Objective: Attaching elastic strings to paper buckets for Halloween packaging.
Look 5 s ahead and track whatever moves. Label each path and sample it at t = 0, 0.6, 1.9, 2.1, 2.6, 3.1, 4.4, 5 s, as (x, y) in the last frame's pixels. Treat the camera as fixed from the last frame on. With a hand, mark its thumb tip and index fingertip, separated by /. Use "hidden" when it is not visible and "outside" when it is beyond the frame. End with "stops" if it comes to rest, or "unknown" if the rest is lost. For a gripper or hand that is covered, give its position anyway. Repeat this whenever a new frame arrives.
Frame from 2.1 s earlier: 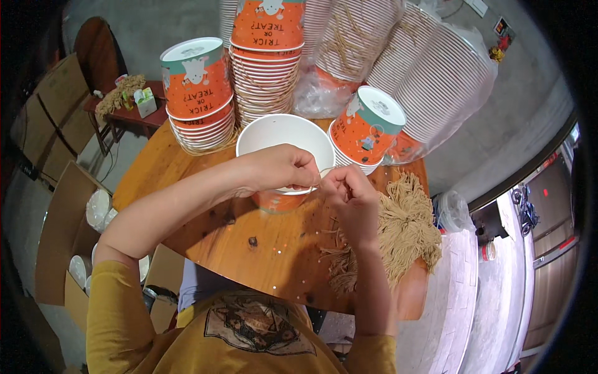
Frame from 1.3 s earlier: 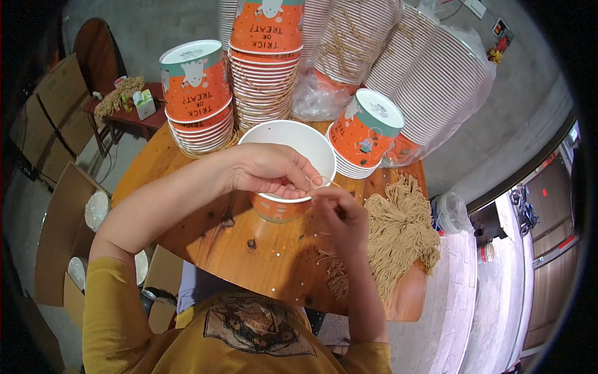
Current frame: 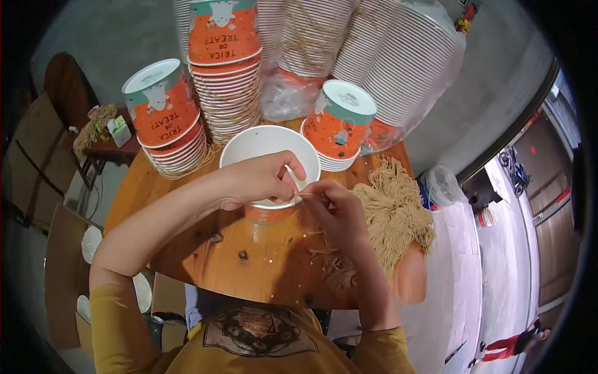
left hand: (289, 198)/(301, 181) (287, 196)/(301, 175) (295, 206)/(305, 187) (295, 211)/(297, 204) (291, 208)/(297, 196) (297, 205)/(293, 202) (303, 204)/(308, 179) (302, 206)/(308, 184)

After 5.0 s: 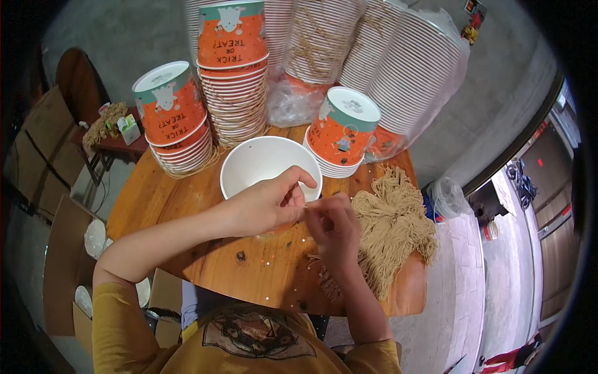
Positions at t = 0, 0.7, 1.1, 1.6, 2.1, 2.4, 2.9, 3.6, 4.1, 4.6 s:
orange Halloween paper bucket: (271, 180) (271, 180) (271, 180) (273, 180) (282, 187) (277, 181) (277, 174) (267, 167) (248, 169) (248, 169)
tan elastic string: (305, 207) (305, 208) (302, 208) (301, 212) (282, 202) (267, 186) (274, 178) (280, 156) (287, 164) (267, 163)
left hand: (301, 211)/(308, 189) (295, 203)/(291, 201) (295, 203)/(291, 203) (291, 214)/(287, 206) (246, 208)/(257, 204) (259, 197)/(257, 196) (258, 204)/(255, 194) (219, 158)/(223, 152) (255, 184)/(253, 152) (284, 238)/(290, 227)
right hand: (309, 215)/(315, 205) (312, 221)/(318, 214) (306, 219)/(313, 209) (313, 225)/(316, 219) (297, 190)/(298, 188) (279, 182)/(282, 181) (290, 168)/(294, 172) (355, 157)/(347, 158) (343, 165)/(332, 157) (331, 186)/(329, 178)

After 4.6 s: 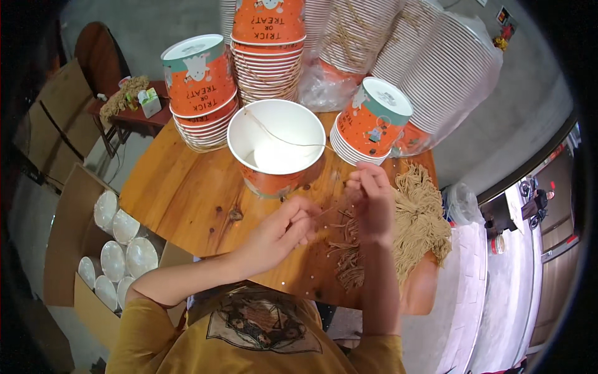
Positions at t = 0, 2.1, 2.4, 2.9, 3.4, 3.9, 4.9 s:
orange Halloween paper bucket: (276, 148) (279, 145) (277, 146) (281, 145) (282, 150) (285, 155) (289, 156)
tan elastic string: (297, 144) (289, 139) (288, 140) (319, 146) (301, 156) (314, 159) (286, 137)
left hand: (311, 222)/(317, 212) (299, 172)/(304, 157) (302, 160)/(304, 156) (304, 150)/(300, 148) (305, 171)/(306, 162) (309, 181)/(307, 180) (324, 181)/(322, 188)
right hand: (360, 175)/(358, 166) (317, 170)/(323, 174) (316, 172)/(323, 174) (323, 165)/(327, 164) (310, 169)/(309, 174) (314, 171)/(313, 176) (332, 165)/(330, 162)

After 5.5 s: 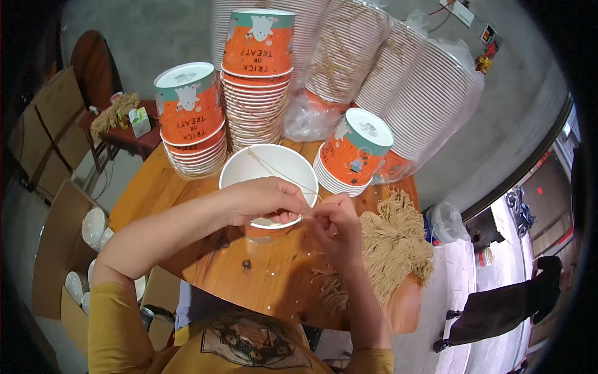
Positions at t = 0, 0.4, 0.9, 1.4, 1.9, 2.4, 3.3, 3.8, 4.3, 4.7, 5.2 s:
orange Halloween paper bucket: (268, 189) (269, 193) (275, 185) (277, 185) (278, 183) (281, 182) (282, 181) (282, 180) (286, 182) stops
tan elastic string: (290, 180) (287, 182) (284, 171) (291, 178) (293, 172) (293, 172) (300, 178) (304, 180) (302, 182) (288, 161) (293, 163)
left hand: (303, 210)/(304, 215) (301, 215)/(306, 208) (294, 210)/(297, 198) (289, 217)/(292, 213) (296, 212)/(297, 205) (300, 214)/(293, 212) (301, 203)/(293, 201) (296, 202)/(294, 186) stops
right hand: (304, 222)/(311, 212) (300, 226)/(302, 218) (304, 215)/(307, 211) (304, 213)/(309, 210) (304, 214)/(307, 212) (308, 211)/(310, 211) (304, 216)/(309, 214) (308, 210)/(314, 199) (312, 215)/(309, 205) (309, 207)/(311, 200) (308, 207)/(309, 206)

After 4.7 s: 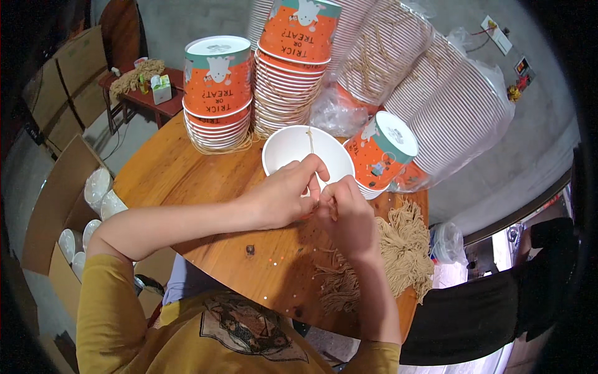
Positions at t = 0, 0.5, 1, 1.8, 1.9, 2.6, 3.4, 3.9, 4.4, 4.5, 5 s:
orange Halloween paper bucket: (307, 170) (310, 170) (310, 170) (309, 170) (309, 170) (311, 169) (306, 168) (306, 165) (296, 173) (293, 181) (246, 212)
tan elastic string: (312, 151) (317, 154) (318, 154) (327, 172) (327, 171) (331, 172) (333, 171) (327, 168) (313, 174) (306, 176) (271, 205)
left hand: (316, 200)/(320, 179) (314, 198)/(317, 178) (313, 197)/(317, 177) (309, 188)/(317, 174) (311, 186)/(316, 173) (312, 188)/(319, 176) (286, 196)/(290, 193) (303, 200)/(301, 191) (278, 201)/(275, 193) (271, 207)/(268, 198) (224, 199)/(228, 198)
right hand: (325, 202)/(329, 195) (325, 201)/(326, 200) (334, 190)/(331, 195) (327, 207)/(330, 204) (326, 208)/(328, 205) (319, 213)/(324, 202) (321, 221)/(322, 213) (325, 202)/(325, 200) (309, 217)/(309, 205) (301, 214)/(299, 208) (281, 196)/(272, 190)

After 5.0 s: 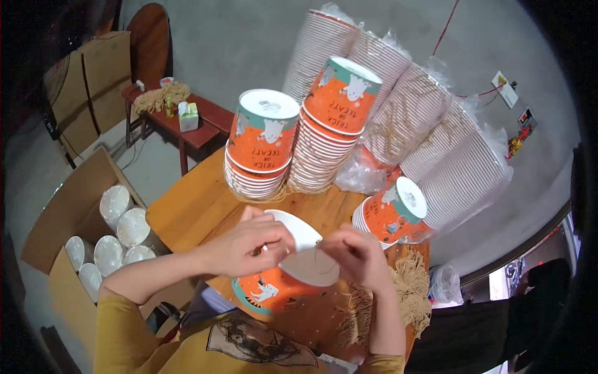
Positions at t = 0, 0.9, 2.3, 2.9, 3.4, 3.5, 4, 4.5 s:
orange Halloween paper bucket: (285, 262) (223, 277) (264, 130) stops
orange Halloween paper bucket: (394, 210) (394, 210) (387, 205) (410, 199) (397, 228) (369, 229) (346, 224) (349, 224)
left hand: (281, 256)/(284, 256) (232, 212)/(227, 217) (354, 207)/(345, 199) (358, 197)/(356, 191) (366, 263)/(379, 249) (346, 269)/(366, 264) (322, 259)/(346, 248) (351, 278)/(371, 260)
right hand: (325, 255)/(319, 251) (282, 280)/(287, 274) (407, 199)/(409, 196) (438, 192)/(438, 191) (427, 260)/(425, 257) (406, 261)/(403, 256) (381, 270)/(383, 267) (396, 266)/(396, 264)

